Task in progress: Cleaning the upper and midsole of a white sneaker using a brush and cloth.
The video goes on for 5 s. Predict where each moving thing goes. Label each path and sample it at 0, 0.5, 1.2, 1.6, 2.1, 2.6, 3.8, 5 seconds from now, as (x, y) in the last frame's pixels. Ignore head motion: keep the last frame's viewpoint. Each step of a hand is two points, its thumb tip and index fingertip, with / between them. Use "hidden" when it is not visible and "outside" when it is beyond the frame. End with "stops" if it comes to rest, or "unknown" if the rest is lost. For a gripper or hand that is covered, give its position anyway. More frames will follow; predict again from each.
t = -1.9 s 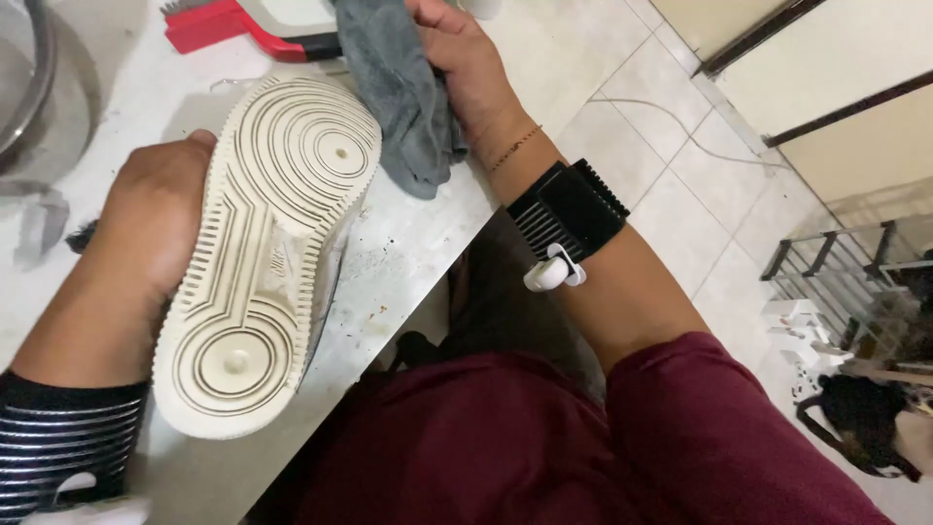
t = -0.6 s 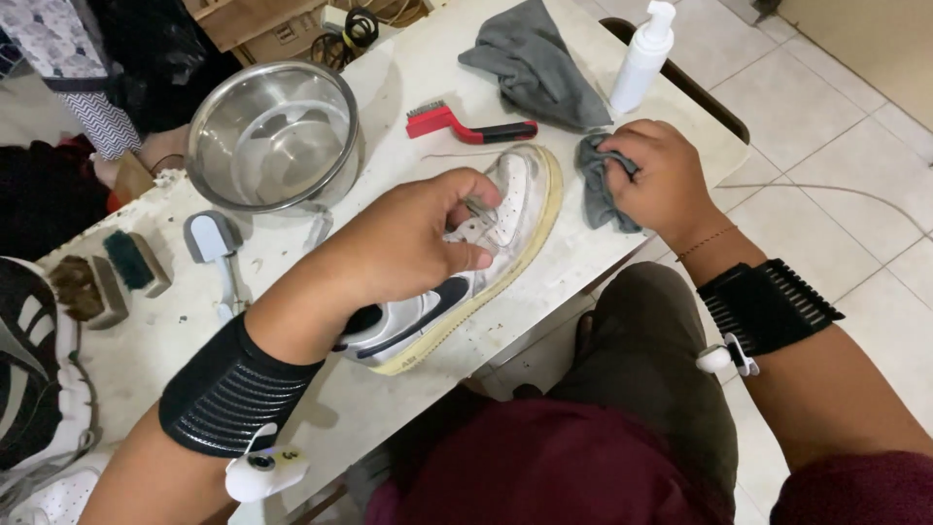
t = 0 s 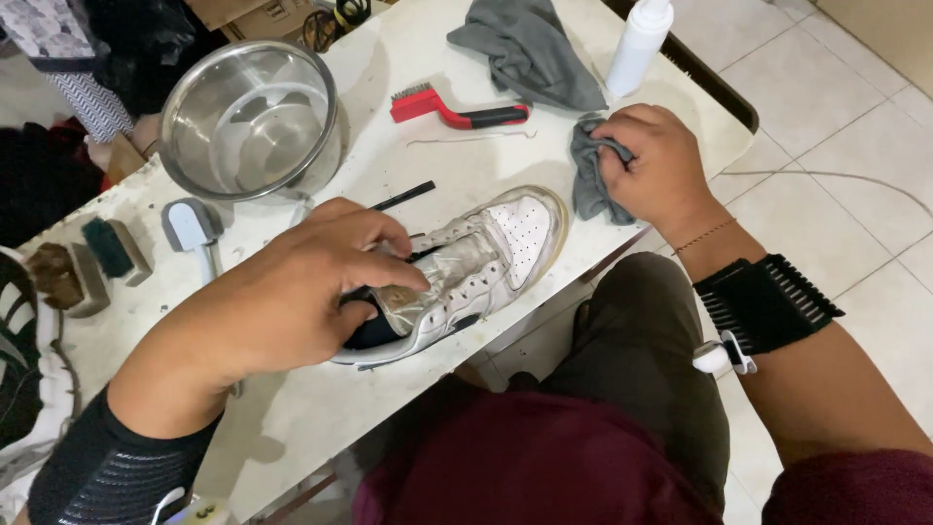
white sneaker with dark swoosh, no laces: (452, 280) (435, 288) (442, 284) (418, 268) (397, 269) (396, 278) (429, 268) (426, 271)
thin metal wire pick: (469, 139) (469, 139) (469, 139) (469, 139) (469, 139) (469, 139) (469, 139) (434, 143)
left hand: (366, 313)/(422, 293) (407, 272)/(434, 255) (404, 376)/(381, 365) (373, 299)/(325, 308) (361, 291)/(398, 289) (374, 312)/(423, 248) (404, 308)/(434, 263) (408, 300)/(439, 274)
right hand: (608, 149)/(594, 136) (611, 147)/(597, 135) (612, 147)/(601, 135) (613, 149)/(602, 136) (614, 150)/(602, 136) (603, 145)/(599, 135) (543, 110)/(538, 101) (480, 144)/(474, 139)

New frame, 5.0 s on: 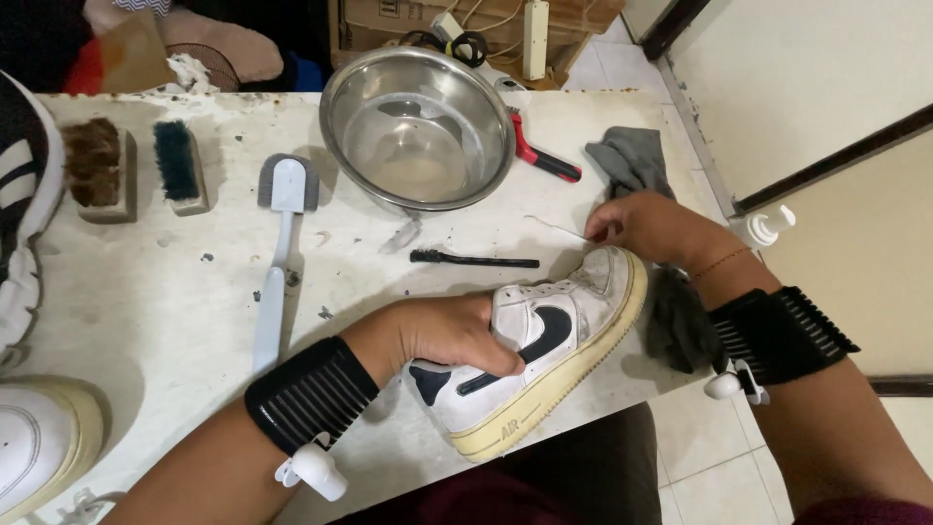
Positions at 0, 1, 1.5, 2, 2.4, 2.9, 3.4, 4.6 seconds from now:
white sneaker with dark swoosh, no laces: (536, 347) (543, 364) (547, 358) (537, 359) (524, 397) (524, 395) (504, 404) (532, 420)
thin metal wire pick: (557, 227) (546, 194) stops
thin black detail brush: (474, 260) (462, 257) (574, 145) (536, 198) stops
light blue long-handled sponge brush: (278, 262) (278, 262) (278, 262) (278, 262) (278, 262) (282, 219) (297, 232) (297, 232)
wooden brush with brown bristles: (99, 168) (99, 168) (99, 168) (99, 168) (99, 168) (99, 168) (117, 191) outside
left hand: (518, 371)/(539, 352) (528, 378)/(542, 365) (533, 381)/(550, 371) (528, 381)/(526, 373) (530, 377)/(539, 326) (558, 381)/(582, 323) (540, 383)/(563, 319) (573, 375)/(557, 282)
right hand: (595, 248)/(584, 238) (489, 266)/(494, 262) (577, 171)/(580, 168) (551, 161)/(553, 153) (362, 300)/(265, 284) (296, 274)/(290, 248) (148, 194)/(66, 182) outside

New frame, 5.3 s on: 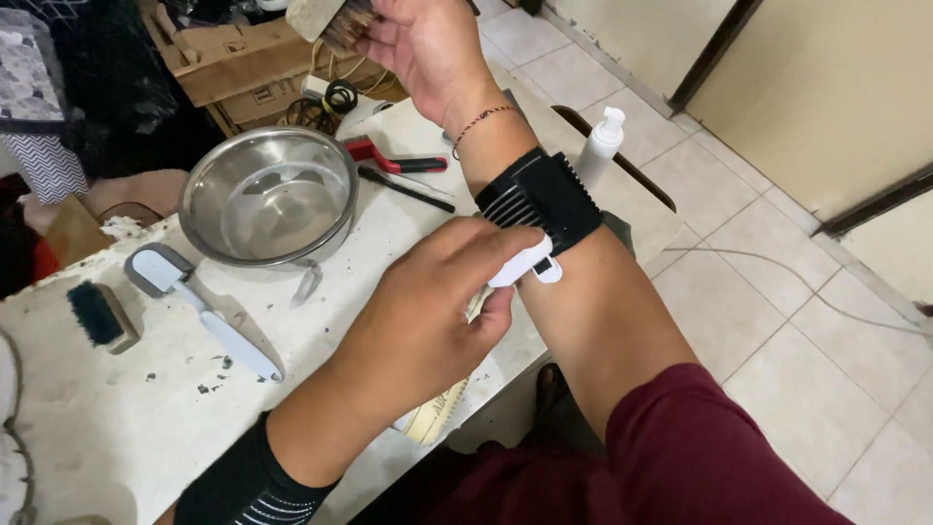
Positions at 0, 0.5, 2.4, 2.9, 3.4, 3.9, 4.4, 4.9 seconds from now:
white sneaker with dark swoosh, no laces: (437, 401) (437, 401) (442, 329) (449, 329) (440, 337) (441, 336) (434, 334) (430, 333)
wooden brush with brown bristles: (329, 20) (358, 45) (518, 119) (556, 203) (564, 198) (558, 176) (518, 227) (518, 227)
left hand: (497, 290)/(539, 234) (494, 296)/(557, 239) (398, 289)/(381, 359) (438, 347)/(445, 328) (426, 366)/(440, 343) (432, 364)/(416, 369) (422, 355)/(431, 351) (418, 356)/(447, 318)
right hand: outside (404, 8)/(388, 12) (537, 101)/(500, 94) (553, 210)/(551, 184) (556, 211)/(546, 177) (554, 175)/(535, 153) (540, 192)/(542, 196) (598, 137)/(624, 94)

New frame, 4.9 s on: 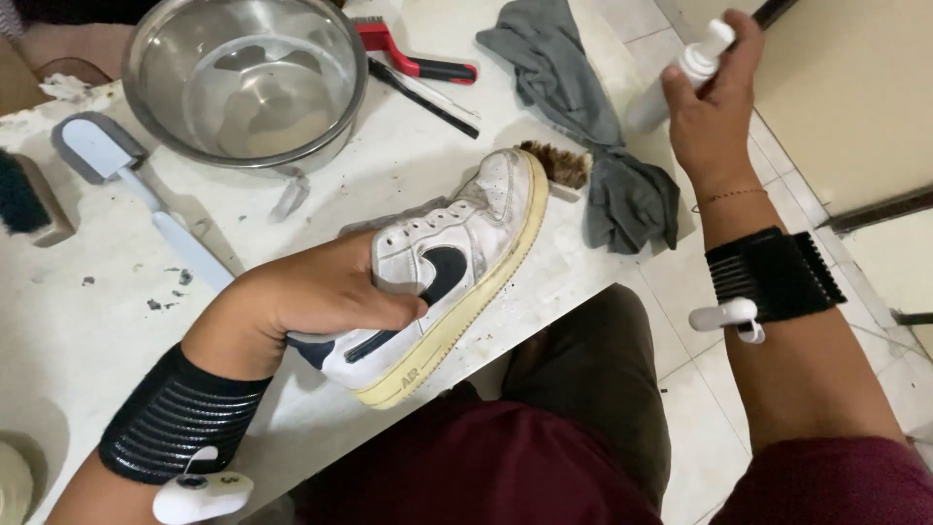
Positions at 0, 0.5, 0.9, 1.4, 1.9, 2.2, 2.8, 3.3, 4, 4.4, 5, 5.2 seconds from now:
wooden brush with brown bristles: (555, 166) (555, 166) (555, 166) (555, 166) (555, 166) (565, 164) (562, 206) (520, 231) (508, 205) (517, 222) (521, 205) (490, 257)
white foam pump bottle: (679, 79) (551, 253) (554, 256) (703, 93) (689, 101) stops
left hand: (421, 307)/(461, 266) (429, 308)/(413, 304) (425, 307)/(401, 298) (411, 308)/(409, 296) (415, 306)/(441, 280) (418, 303)/(448, 271) (431, 306)/(462, 272) (444, 306)/(423, 300) (448, 309)/(455, 282) (451, 314)/(458, 291) (455, 307)/(452, 297) (447, 307)/(445, 297)
right hand: (675, 70)/(728, 16) (536, 266)/(524, 227) (537, 269)/(527, 234) (690, 89)/(744, 27) (595, 177)/(608, 125) (561, 190)/(572, 148) (597, 216)/(584, 187) (526, 281)/(482, 284) (532, 204)/(503, 213) (559, 213)/(501, 250) (544, 203)/(504, 216) (478, 283)/(467, 308)

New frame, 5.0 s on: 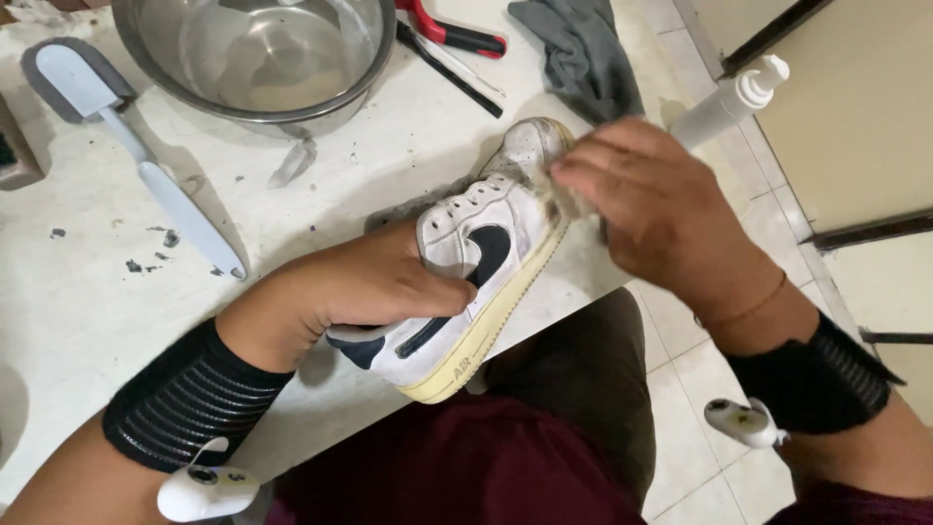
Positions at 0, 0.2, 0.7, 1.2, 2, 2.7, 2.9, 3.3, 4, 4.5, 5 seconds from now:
white sneaker with dark swoosh, no laces: (469, 265) (462, 263) (464, 260) (466, 261) (463, 275) (470, 263) (475, 259) (458, 255) (438, 255) stops
wooden brush with brown bristles: (563, 190) (527, 245) (569, 193) (604, 150) (497, 226) (577, 103) (684, 55) (573, 67) (550, 78) stops
white foam pump bottle: (727, 104) (727, 104) (727, 104) (727, 104) (727, 104) (727, 104) (727, 104) (727, 104) (727, 104) (762, 103) (578, 220)
left hand: (472, 294)/(469, 284) (463, 294)/(462, 283) (459, 288)/(463, 278) (462, 286)/(488, 258) (462, 295)/(456, 283) (469, 286)/(468, 275) (466, 288)/(489, 272) (457, 291)/(473, 239) (431, 273)/(459, 239) stops
right hand: (581, 191)/(538, 201) (505, 271)/(491, 297) (604, 208)/(547, 220) (655, 133)/(600, 134) (551, 204)/(464, 210) (609, 114)/(561, 75) (670, 89)/(734, 10) (575, 100)/(616, 58) (718, 120)/(841, 50) (737, 126)/(814, 13) (573, 234)/(552, 189)

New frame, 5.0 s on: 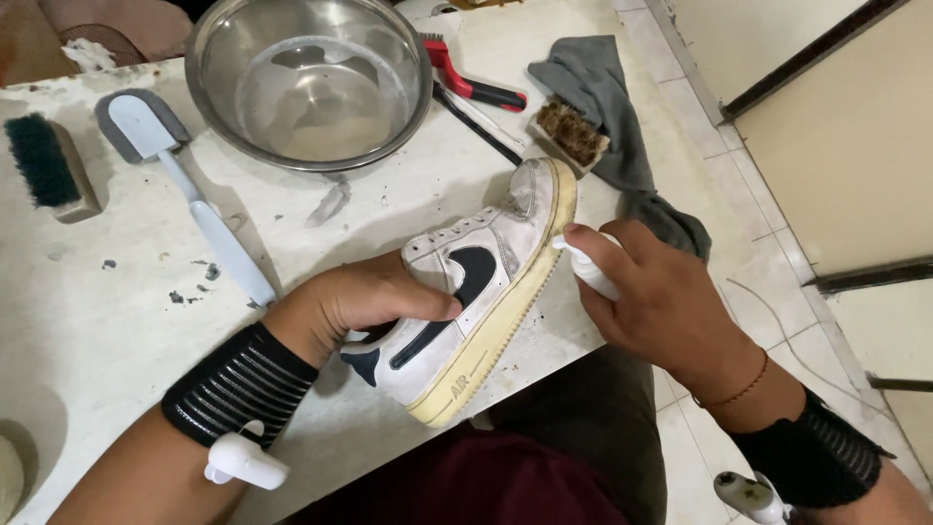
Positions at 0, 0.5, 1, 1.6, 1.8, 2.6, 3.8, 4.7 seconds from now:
white sneaker with dark swoosh, no laces: (466, 295) (471, 294) (469, 295) (471, 293) (470, 294) (468, 295) (440, 308) (468, 330)
thin black detail brush: (478, 127) (478, 127) (478, 127) (478, 127) (478, 127) (478, 127) (471, 131) (712, 229)
white foam pump bottle: (595, 265) (610, 235) (610, 206) (565, 297) (604, 275) (741, 172) stops
left hand: (461, 313)/(487, 283) (459, 314)/(485, 276) (458, 314)/(485, 283) (462, 309)/(487, 276) (460, 308)/(488, 279) (457, 311)/(484, 286) (398, 347)/(446, 296) (450, 345)/(483, 307)
right hand: (590, 278)/(573, 238) (594, 248)/(597, 200) (595, 229)/(600, 167) (574, 312)/(544, 280) (589, 292)/(616, 226) (710, 150)/(734, 124) (505, 171)/(502, 152) (788, 206)/(780, 203)

